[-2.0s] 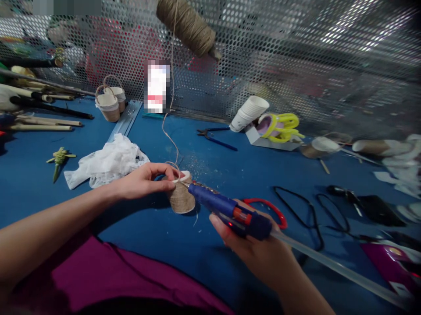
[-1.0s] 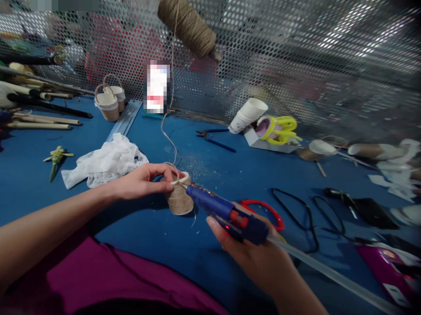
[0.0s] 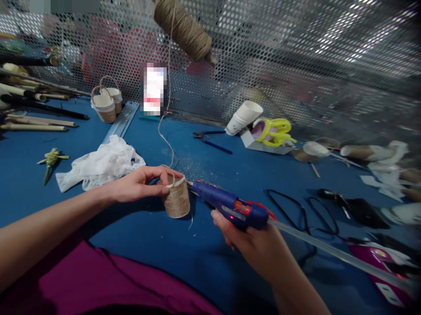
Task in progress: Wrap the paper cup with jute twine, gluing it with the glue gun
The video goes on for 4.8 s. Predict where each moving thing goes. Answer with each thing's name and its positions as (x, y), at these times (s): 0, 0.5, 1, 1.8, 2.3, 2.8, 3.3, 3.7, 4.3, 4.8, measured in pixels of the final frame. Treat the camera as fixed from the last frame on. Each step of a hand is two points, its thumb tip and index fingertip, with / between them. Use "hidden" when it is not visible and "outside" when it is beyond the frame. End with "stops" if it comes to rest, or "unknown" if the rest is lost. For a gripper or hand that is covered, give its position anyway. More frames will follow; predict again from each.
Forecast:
blue hot glue gun: (231, 207) (231, 207) (229, 214) (229, 200) (231, 204) (228, 210) (230, 198) (229, 197) (226, 214) (231, 206)
right hand: (214, 213)/(220, 228) (214, 215)/(225, 236) (212, 220)/(223, 239) (214, 208)/(227, 234) (213, 214)/(222, 233) (211, 217)/(218, 232) (213, 204)/(222, 224) (211, 202)/(221, 222) (209, 221)/(211, 226) (212, 213)/(226, 239)

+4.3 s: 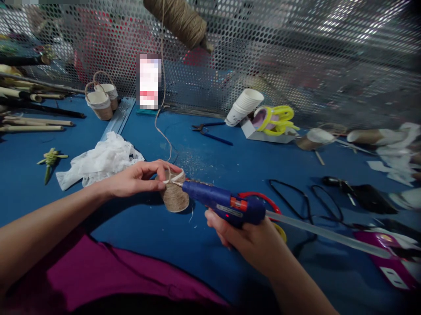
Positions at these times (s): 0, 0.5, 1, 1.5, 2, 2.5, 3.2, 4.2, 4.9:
twine-wrapped paper cup: (175, 193) (175, 193) (176, 192) (175, 192) (175, 194) (176, 194) (176, 203) (176, 215) (176, 215)
blue hot glue gun: (225, 205) (230, 197) (227, 189) (231, 174) (213, 153) (203, 156) (211, 158) stops
strand of jute twine: (156, 127) (156, 127) (157, 127) (156, 126) (153, 125) (154, 127) (173, 130) (185, 130) (182, 129)
left hand: (167, 185)/(161, 189) (167, 185)/(160, 189) (167, 186)/(160, 189) (167, 185)/(160, 188) (168, 187)/(162, 190) (168, 189)/(163, 191) (170, 188)/(165, 192) (169, 194)/(168, 199) (166, 193)/(167, 198)
right hand: (209, 213)/(211, 218) (212, 205)/(226, 229) (211, 196)/(223, 216) (215, 184)/(215, 183) (206, 156)/(209, 162) (200, 157)/(203, 161) (197, 169)/(199, 172) (200, 184)/(203, 188) (196, 187)/(202, 193)

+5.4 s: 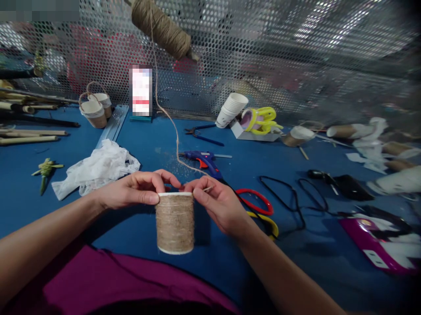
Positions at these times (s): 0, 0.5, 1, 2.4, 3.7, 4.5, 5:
twine-wrapped paper cup: (175, 222) (178, 214) (174, 214) (174, 208) (181, 189) (176, 186) (177, 186)
blue hot glue gun: (203, 159) (203, 159) (203, 159) (203, 159) (230, 174) (212, 197) (218, 194)
strand of jute twine: (176, 131) (180, 130) (169, 133) (166, 137) (158, 136) stops
left hand: (159, 199)/(159, 202) (164, 193)/(165, 194) (180, 207)/(175, 202) (177, 198)/(175, 199) (168, 188)/(166, 188) (166, 184)/(164, 184) (166, 184)/(163, 185)
right hand: (193, 189)/(197, 196) (196, 187)/(202, 194) (186, 193)/(192, 196) (180, 194)/(187, 201) (214, 185)/(214, 188) (207, 201)/(203, 203) (208, 199)/(210, 205)

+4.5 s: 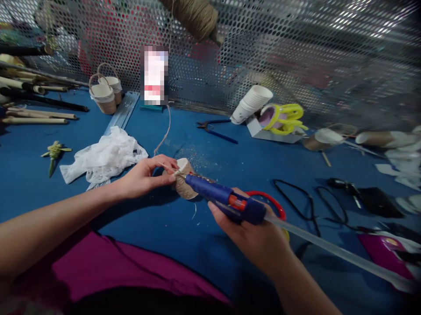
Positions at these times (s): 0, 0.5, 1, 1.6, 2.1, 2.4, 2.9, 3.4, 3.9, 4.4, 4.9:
blue hot glue gun: (226, 198) (233, 196) (233, 196) (235, 194) (238, 190) (238, 187) (239, 188) (240, 186) (239, 185) (238, 193) (227, 200)
right hand: (218, 201)/(213, 202) (220, 198)/(221, 205) (221, 200)/(222, 206) (220, 203)/(223, 211) (222, 198)/(239, 224) (222, 196)/(238, 221) (222, 196)/(232, 216) (222, 193)/(239, 217) (221, 192)/(235, 215) (221, 202)/(234, 223) (215, 206)/(215, 206)

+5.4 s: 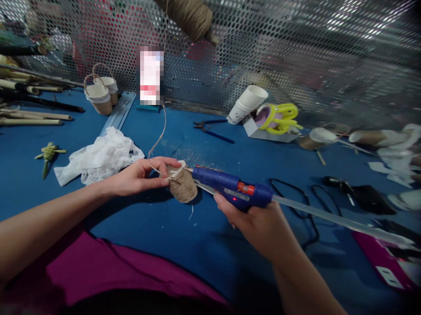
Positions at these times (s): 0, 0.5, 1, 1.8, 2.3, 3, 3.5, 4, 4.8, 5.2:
twine-wrapped paper cup: (182, 184) (182, 183) (182, 185) (181, 184) (181, 190) (181, 199) (182, 205) (183, 209) (178, 181) (174, 190)
blue hot glue gun: (233, 188) (230, 181) (233, 171) (209, 151) stops
strand of jute twine: (164, 127) (165, 126) (165, 125) (162, 122) (163, 121) (178, 115) (181, 116) (182, 116) (182, 106) (180, 112)
left hand: (170, 181)/(164, 184) (170, 181)/(164, 184) (170, 181)/(165, 185) (170, 182)/(165, 184) (171, 183)/(167, 185) (171, 187)/(167, 190) (170, 190)/(165, 194) (166, 189)/(164, 192) (154, 142)/(152, 163) (178, 182)/(177, 169)
right hand: (216, 197)/(230, 220) (220, 194)/(209, 196) (216, 180)/(215, 189) (209, 154)/(216, 162) (182, 165)/(182, 174) (199, 170)/(202, 173) (197, 172)/(202, 179) (200, 175)/(205, 181) (198, 168)/(203, 173) (191, 176)/(196, 179)

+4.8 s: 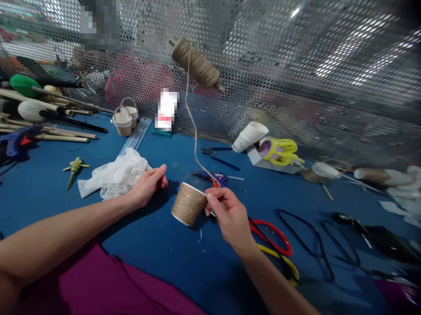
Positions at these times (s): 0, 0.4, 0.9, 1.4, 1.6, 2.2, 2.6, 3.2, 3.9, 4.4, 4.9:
twine-wrapped paper cup: (188, 204) (185, 213) (182, 218) (181, 215) (181, 214) (182, 217) (184, 219) (186, 213) (184, 200) stops
blue hot glue gun: (216, 179) (216, 179) (216, 179) (216, 179) (216, 179) (216, 179) (216, 179) (216, 179) (234, 210) (228, 219) (229, 220)
strand of jute twine: (195, 137) (193, 143) (189, 147) (194, 147) (194, 147) (190, 146) (187, 144) (182, 144) (172, 147) stops
left hand: (168, 165)/(164, 184) (189, 205)/(188, 192) (191, 212)/(186, 213) (188, 206)/(181, 210) (187, 208)/(180, 211) (189, 213)/(184, 216) (185, 210)/(181, 215) (184, 204)/(178, 208) (179, 192)/(175, 196) stops
right hand: (208, 193)/(211, 198) (201, 200)/(205, 204) (195, 206)/(197, 209) (196, 206)/(201, 209) (196, 208)/(200, 210) (193, 211)/(197, 218) (204, 206)/(203, 203) (220, 189)/(222, 185) (216, 218)/(214, 224) (213, 225)/(215, 230) (213, 225)/(212, 229)

